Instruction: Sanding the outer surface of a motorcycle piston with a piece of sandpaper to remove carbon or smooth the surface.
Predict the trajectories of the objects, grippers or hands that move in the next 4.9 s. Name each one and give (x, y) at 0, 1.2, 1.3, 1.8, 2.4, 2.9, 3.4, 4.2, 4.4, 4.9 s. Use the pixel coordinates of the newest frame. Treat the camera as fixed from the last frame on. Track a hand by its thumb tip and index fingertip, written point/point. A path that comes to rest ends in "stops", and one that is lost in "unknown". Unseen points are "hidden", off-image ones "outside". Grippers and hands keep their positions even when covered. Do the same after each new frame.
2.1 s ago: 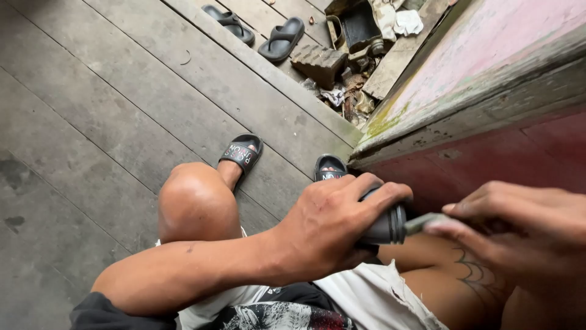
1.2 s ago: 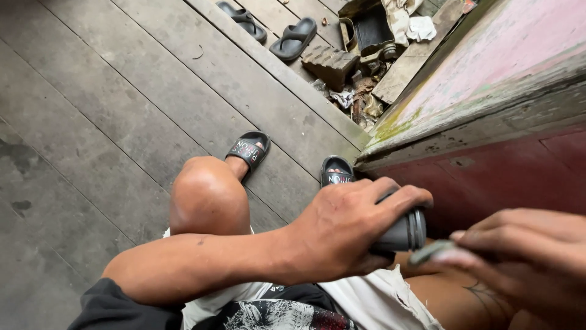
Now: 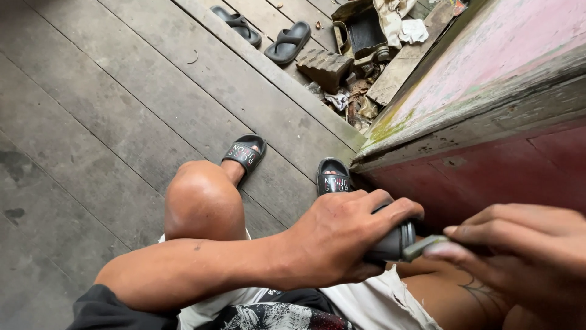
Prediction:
yellow utility knife with sandpaper-wrapped tip: (472, 239) (471, 254) (475, 249) (479, 242) (482, 258) (492, 252) (493, 246) (499, 251) (499, 255) (496, 260)
right hand: (425, 250)/(451, 237) (423, 268)/(450, 256) (413, 272)/(448, 256) (482, 291)/(465, 273) (419, 287)/(438, 261) (428, 289)/(447, 262) (434, 277)/(455, 252) (452, 308)/(439, 270) (435, 300)/(447, 262) (437, 287)/(453, 260)

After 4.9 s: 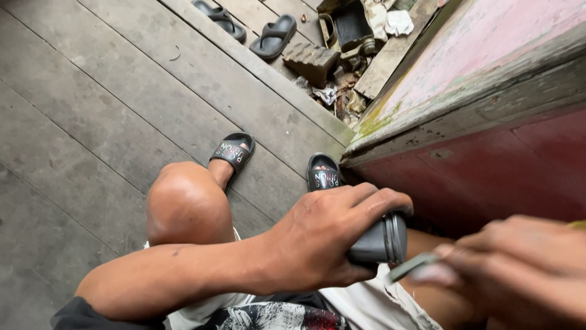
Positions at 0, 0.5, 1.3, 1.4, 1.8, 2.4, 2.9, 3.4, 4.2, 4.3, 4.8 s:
gray metal piston: (375, 238) (376, 242) (379, 241) (382, 240) (382, 239) (381, 240) (379, 242) (372, 198) (352, 166) (348, 152) (352, 186)
yellow utility knife with sandpaper-wrapped tip: (483, 249) (468, 256) (481, 255) (487, 251) (487, 243) (488, 247) (477, 259) (477, 320) (327, 250) (341, 229) (497, 235)
left hand: (371, 268)/(407, 208) (370, 274)/(406, 213) (369, 270)/(408, 212) (372, 272)/(410, 213) (369, 274)/(411, 215) (371, 278)/(414, 217) (377, 262)/(411, 210) (363, 226)/(397, 169) (352, 198)/(372, 130) (357, 186)/(368, 119) (350, 213)/(380, 151)
right hand: (427, 279)/(442, 252) (432, 304)/(427, 259) (432, 295)/(433, 260) (422, 294)/(432, 262) (460, 308)/(432, 268) (432, 280)/(451, 254) (430, 283)/(455, 254) (347, 308)/outside (282, 260)/(281, 242) (283, 293)/(297, 283) (429, 245)/(467, 232)

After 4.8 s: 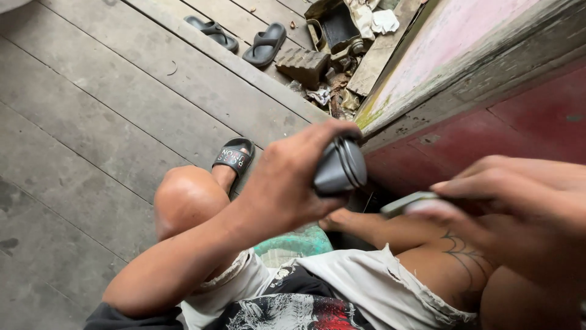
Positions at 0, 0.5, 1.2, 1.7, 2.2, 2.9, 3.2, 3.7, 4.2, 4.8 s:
gray metal piston: (337, 167) (359, 196) (357, 199) (355, 200) (358, 204) (358, 206) (359, 207) (358, 208) (351, 194) (342, 172)
yellow utility knife with sandpaper-wrapped tip: (462, 195) (455, 196) (451, 188) (452, 183) (447, 185) (441, 205) (441, 200) (435, 205) (462, 173) (422, 172)
left hand: (338, 193)/(358, 132) (372, 221)/(382, 168) (359, 228)/(379, 170) (353, 225)/(379, 171) (356, 234)/(380, 176) (373, 237)/(381, 179) (363, 230)/(382, 179) (367, 229)/(380, 179) (379, 224)/(368, 161) (344, 126)/(357, 138)
right hand: (407, 211)/(438, 196) (392, 216)/(423, 203) (392, 216)/(418, 204) (393, 205)/(422, 201) (389, 215)/(418, 207) (379, 225)/(412, 214) (379, 221)/(409, 211) (377, 224)/(407, 212) (417, 174)/(430, 162) (386, 175)/(386, 156)

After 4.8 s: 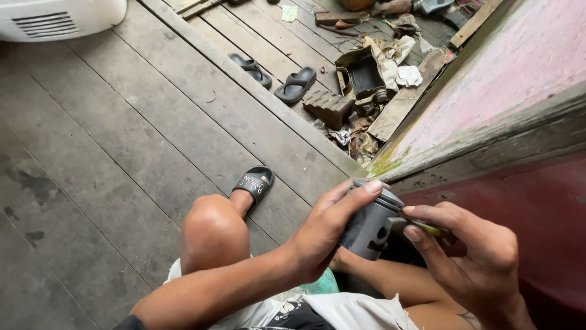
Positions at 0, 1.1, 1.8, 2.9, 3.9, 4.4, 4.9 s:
gray metal piston: (370, 223) (363, 210) (359, 206) (375, 235) (363, 232) (375, 254) (374, 246)
yellow utility knife with sandpaper-wrapped tip: (443, 234) (428, 252) (442, 253) (448, 249) (447, 236) (440, 251) (446, 238)
left hand: (376, 184)/(385, 194) (377, 194)/(375, 186) (365, 186)/(367, 174) (399, 267)/(394, 198) (384, 283)/(386, 206) (390, 284)/(392, 225) (393, 275)/(386, 214)
right hand: (410, 231)/(411, 215) (388, 250)/(389, 244) (400, 245)/(401, 236) (417, 258)/(412, 260) (407, 246)/(412, 237) (383, 255)/(402, 257) (382, 253)/(411, 242)

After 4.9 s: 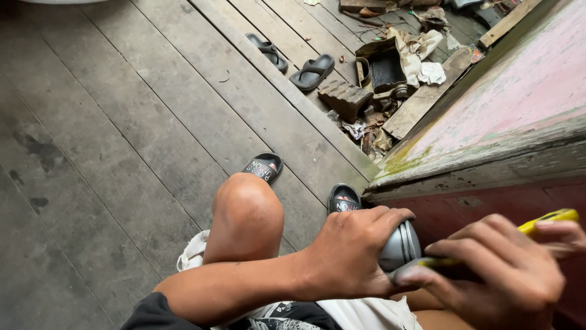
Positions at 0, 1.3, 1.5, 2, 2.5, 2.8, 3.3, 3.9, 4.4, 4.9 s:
gray metal piston: (394, 246) (396, 239) (396, 238) (399, 238) (402, 239) (402, 238) (402, 239) (403, 240) (404, 240) (406, 245)
yellow utility knife with sandpaper-wrapped tip: (482, 247) (492, 245) (500, 238) (509, 236) (514, 233) (517, 230) (516, 234) (521, 237) (529, 244) (519, 237)
left hand: (412, 280)/(409, 213) (426, 270)/(413, 204) (430, 269)/(414, 203) (435, 271)/(417, 203) (436, 272)/(419, 204) (439, 271)/(420, 203) (440, 271)/(422, 203) (439, 274)/(422, 204) (440, 269)/(423, 204) (445, 274)/(425, 208)
right hand: (404, 255)/(438, 247) (413, 258)/(434, 252) (417, 237)/(448, 236) (421, 235)/(456, 236) (421, 232)/(453, 233) (426, 229)/(461, 232) (424, 238)/(453, 232) (419, 238)/(458, 238) (415, 246)/(451, 246) (427, 247)/(451, 233)

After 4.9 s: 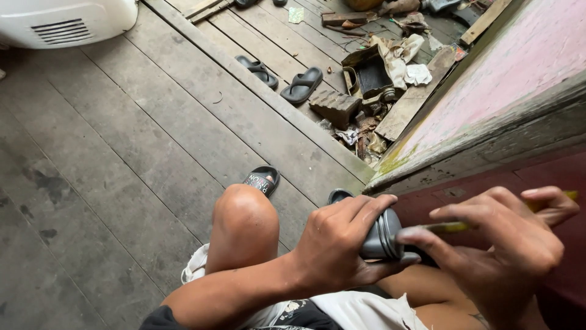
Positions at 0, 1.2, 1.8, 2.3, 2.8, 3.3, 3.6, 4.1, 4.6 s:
yellow utility knife with sandpaper-wrapped tip: (485, 218) (462, 241) (474, 230) (473, 240) (469, 244) (472, 237) (482, 228) (487, 224) (478, 228)
left hand: (414, 258)/(392, 198) (411, 257)/(393, 198) (407, 264)/(392, 194) (406, 270)/(395, 201) (409, 274)/(396, 204) (410, 258)/(397, 202) (415, 261)/(397, 200) (416, 252)/(397, 196) (413, 258)/(396, 197)
right hand: (404, 237)/(425, 221) (391, 254)/(414, 240) (403, 256)/(424, 235) (395, 260)/(424, 239) (393, 261)/(424, 241) (394, 246)/(427, 233) (402, 251)/(426, 234) (403, 249)/(426, 229) (402, 256)/(425, 233)

